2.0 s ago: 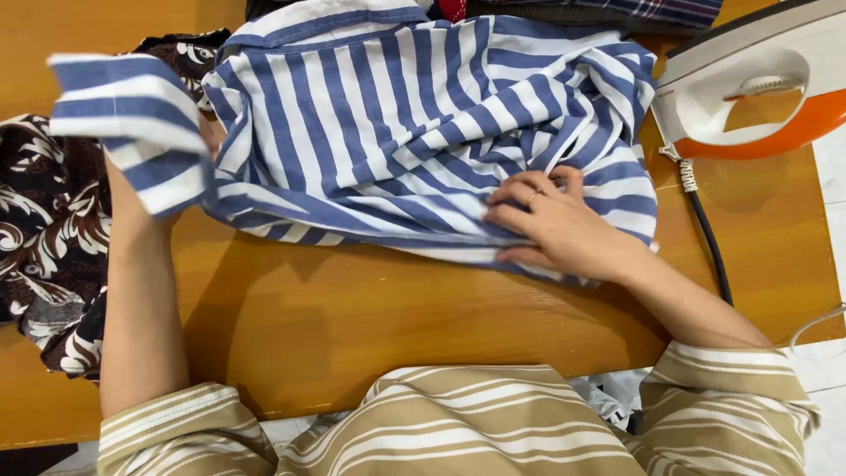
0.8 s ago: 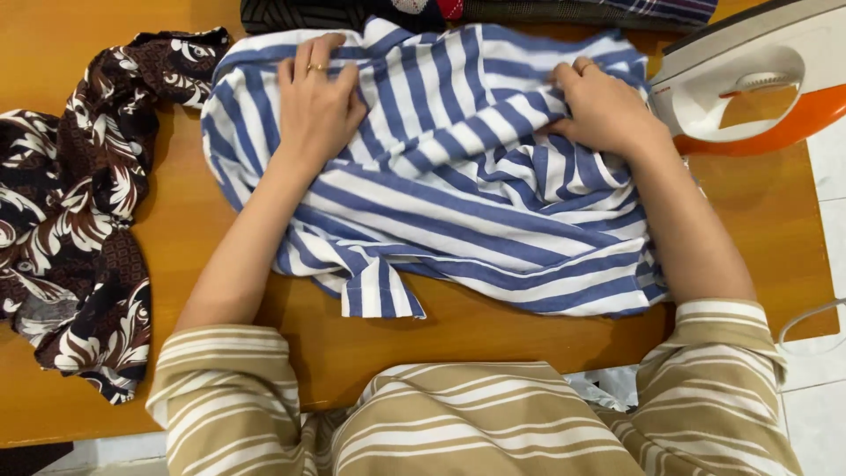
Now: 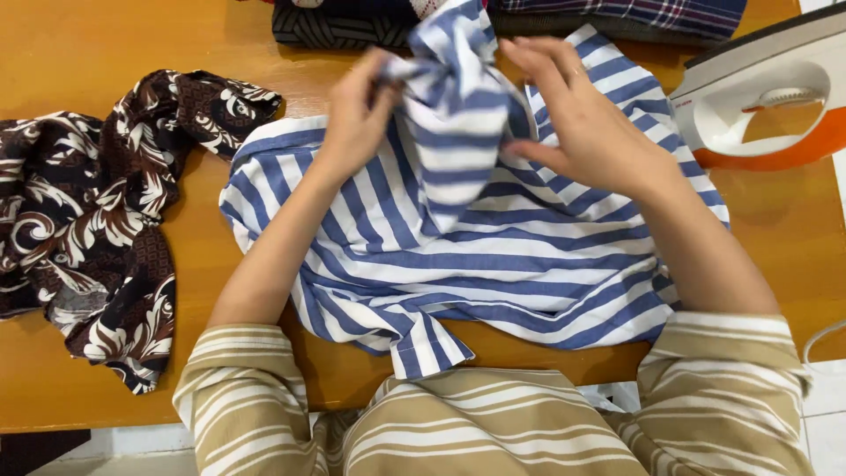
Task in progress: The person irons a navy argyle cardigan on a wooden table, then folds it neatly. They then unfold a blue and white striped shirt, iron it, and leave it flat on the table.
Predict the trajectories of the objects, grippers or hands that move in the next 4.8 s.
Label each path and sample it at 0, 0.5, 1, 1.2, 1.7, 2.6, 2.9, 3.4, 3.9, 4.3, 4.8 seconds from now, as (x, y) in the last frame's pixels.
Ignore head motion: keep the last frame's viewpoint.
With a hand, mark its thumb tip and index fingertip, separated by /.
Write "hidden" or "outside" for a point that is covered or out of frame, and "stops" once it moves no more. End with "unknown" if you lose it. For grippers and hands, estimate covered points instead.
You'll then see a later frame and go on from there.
blue and white striped shirt: (469, 218) (459, 214) (463, 215) (461, 208) (474, 160) (466, 136) (470, 135) (468, 122) (461, 113) (470, 125) (465, 186)
left hand: (386, 88)/(390, 67) (269, 37)/(288, 24) (295, 108)/(278, 108) (283, 62)/(291, 60) (211, 32)/outside (400, 202)/(402, 168) (398, 202)/(398, 170) (347, 245)/(405, 219) (326, 233)/(362, 168) (311, 236)/(343, 187) (276, 187)/(272, 157)
right hand: (512, 150)/(505, 55) (605, 196)/(600, 141) (614, 178)/(592, 130) (618, 175)/(612, 152) (729, 77)/(751, 50) (585, 210)/(587, 204) (551, 248)/(546, 222) (611, 228)/(629, 185) (672, 211)/(646, 187) (673, 213)/(625, 197) (627, 239)/(616, 199)

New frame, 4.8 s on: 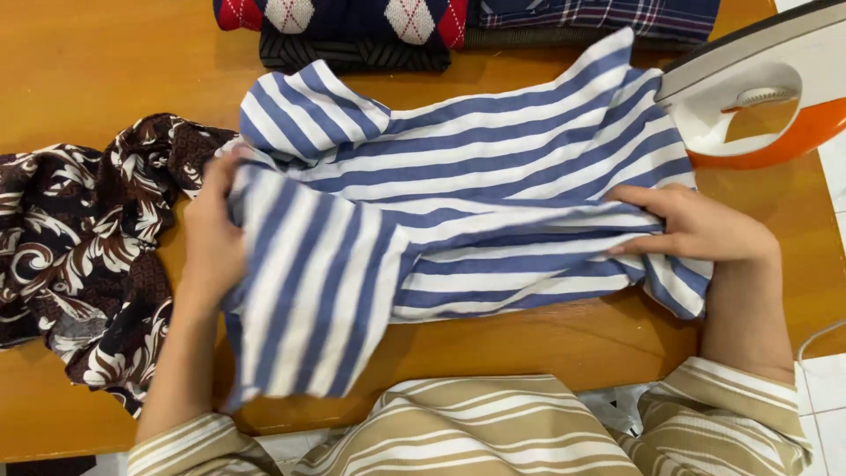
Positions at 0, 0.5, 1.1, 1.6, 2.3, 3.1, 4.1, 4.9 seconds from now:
blue and white striped shirt: (456, 205) (464, 204) (469, 200) (454, 184) (418, 89) (442, 157) stops
brown floral patterned garment: (95, 251) (95, 251) (95, 251) (95, 251) (95, 251) (95, 251) (58, 237) (63, 227)
left hand: (270, 214)/(265, 186) (328, 232)/(349, 235) (287, 277)/(325, 232) (289, 259)/(312, 165) (208, 108)/(187, 65) (203, 185)/(214, 181) (100, 165)/(97, 151) (169, 141)/(161, 140)
right hand: (618, 252)/(606, 212) (603, 245)/(613, 227) (627, 264)/(595, 224) (608, 206)/(587, 166) (707, 106)/(668, 31) (567, 212)/(557, 182) (509, 179)/(503, 147) (512, 182)/(506, 150)

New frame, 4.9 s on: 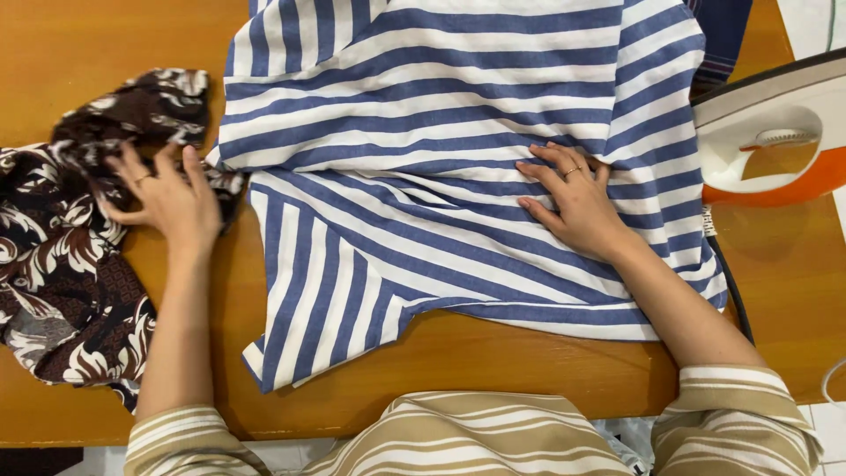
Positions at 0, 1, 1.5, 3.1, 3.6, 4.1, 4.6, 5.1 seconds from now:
blue and white striped shirt: (463, 172) (451, 213) (466, 199) (449, 237) (448, 246) (442, 259) (444, 246) (443, 237)
brown floral patterned garment: (86, 231) (102, 256) stops
left hand: (188, 149)/(179, 148) (358, 361)/(367, 270) (386, 147)/(351, 111) (330, 122)/(265, 72) (342, 248)/(329, 219) (316, 186)/(267, 138) (282, 92)/(264, 81) (260, 123)/(238, 95)
right hand: (523, 202)/(518, 170) (548, 202)/(551, 153) (573, 328)/(566, 302) unknown

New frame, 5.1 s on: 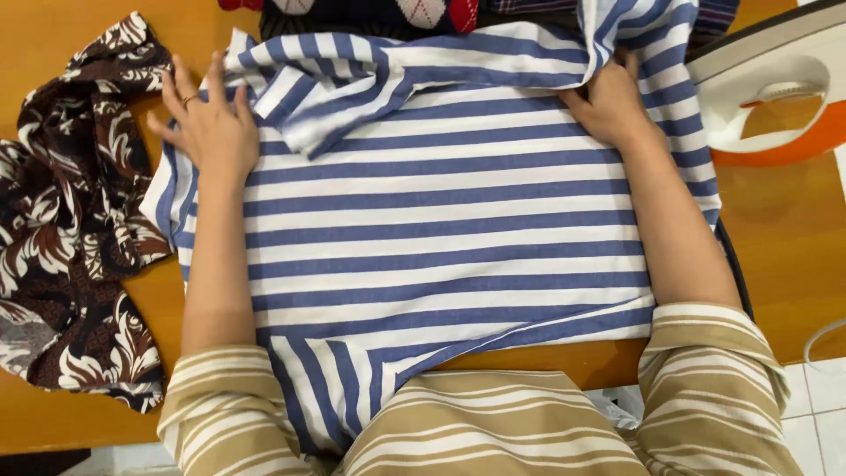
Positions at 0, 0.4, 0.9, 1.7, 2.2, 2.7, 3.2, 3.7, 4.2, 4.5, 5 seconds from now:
white and orange iron: (773, 90) (773, 90) (773, 90) (773, 90) (773, 90) (781, 99) (584, 105) (475, 202) (483, 204) (486, 203) (483, 209)
left hand: (241, 86)/(216, 54) (390, 134)/(394, 126) (378, 144)/(372, 94) (374, 140)/(367, 90) (358, 135)/(349, 97) (357, 129)/(347, 95) (359, 134)/(352, 100) (346, 129)/(347, 108) (336, 126)/(336, 101) (341, 130)/(338, 99) (351, 139)/(345, 99)
right hand: (555, 86)/(562, 52) (535, 118)/(543, 105) (498, 138)/(501, 92) unknown

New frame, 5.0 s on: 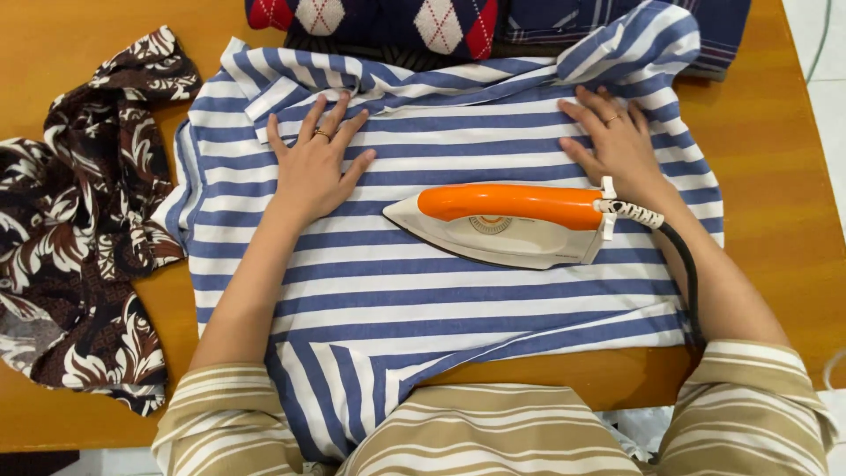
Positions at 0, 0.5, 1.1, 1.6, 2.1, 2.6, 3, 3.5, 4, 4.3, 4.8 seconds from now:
white and orange iron: (502, 225) (502, 225) (502, 225) (502, 225) (484, 209) (508, 212) (560, 207) (618, 230) (541, 216) (436, 216) (427, 230)
left hand: (371, 150)/(366, 113) (378, 132)/(369, 93) (345, 134)/(339, 108) (331, 132)/(312, 119) (326, 133)/(312, 115) (328, 131)/(312, 109) (328, 133)/(313, 111) (327, 133)/(311, 112) (327, 136)/(313, 115) (324, 133)/(314, 113) (318, 131)/(312, 110)
right hand: (564, 143)/(563, 105) (584, 115)/(609, 126) (629, 203)/(644, 167) (521, 204)/(491, 157) (513, 197)/(469, 165) (498, 204)/(471, 159) (560, 202)/(535, 158) (636, 228)/(608, 182) (546, 217)/(514, 171) (416, 214)/(384, 171) (406, 228)/(373, 194)

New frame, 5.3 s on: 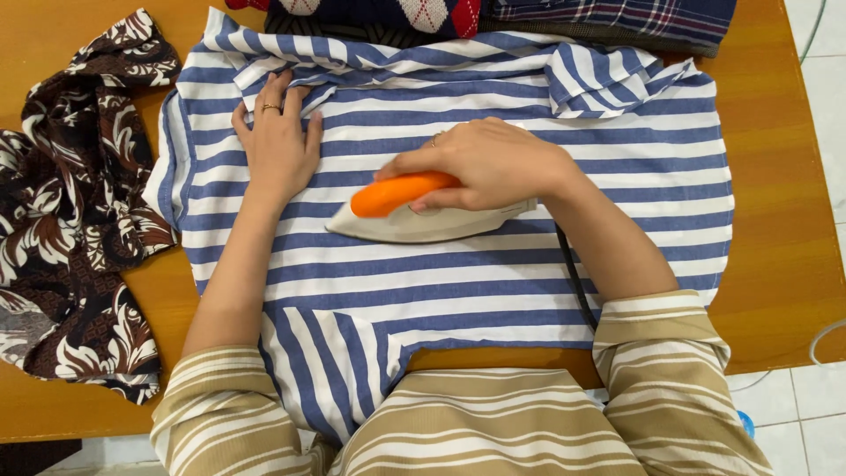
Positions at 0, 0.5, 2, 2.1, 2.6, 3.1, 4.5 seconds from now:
white and orange iron: (430, 209) (461, 209) (622, 188) (620, 188) (511, 194) (462, 194) (491, 193)
left hand: (317, 112)/(307, 93) (338, 119)/(308, 89) (390, 165)/(388, 118) (390, 164)/(389, 118) (366, 139)/(385, 117) (347, 125)/(372, 110) (338, 136)/(362, 113)
right hand: (414, 207)/(380, 175) (449, 206)/(415, 168) (636, 174)/(617, 132) (634, 182)/(613, 136) (503, 189)/(473, 150) (445, 193)/(415, 154) (475, 198)/(444, 155)

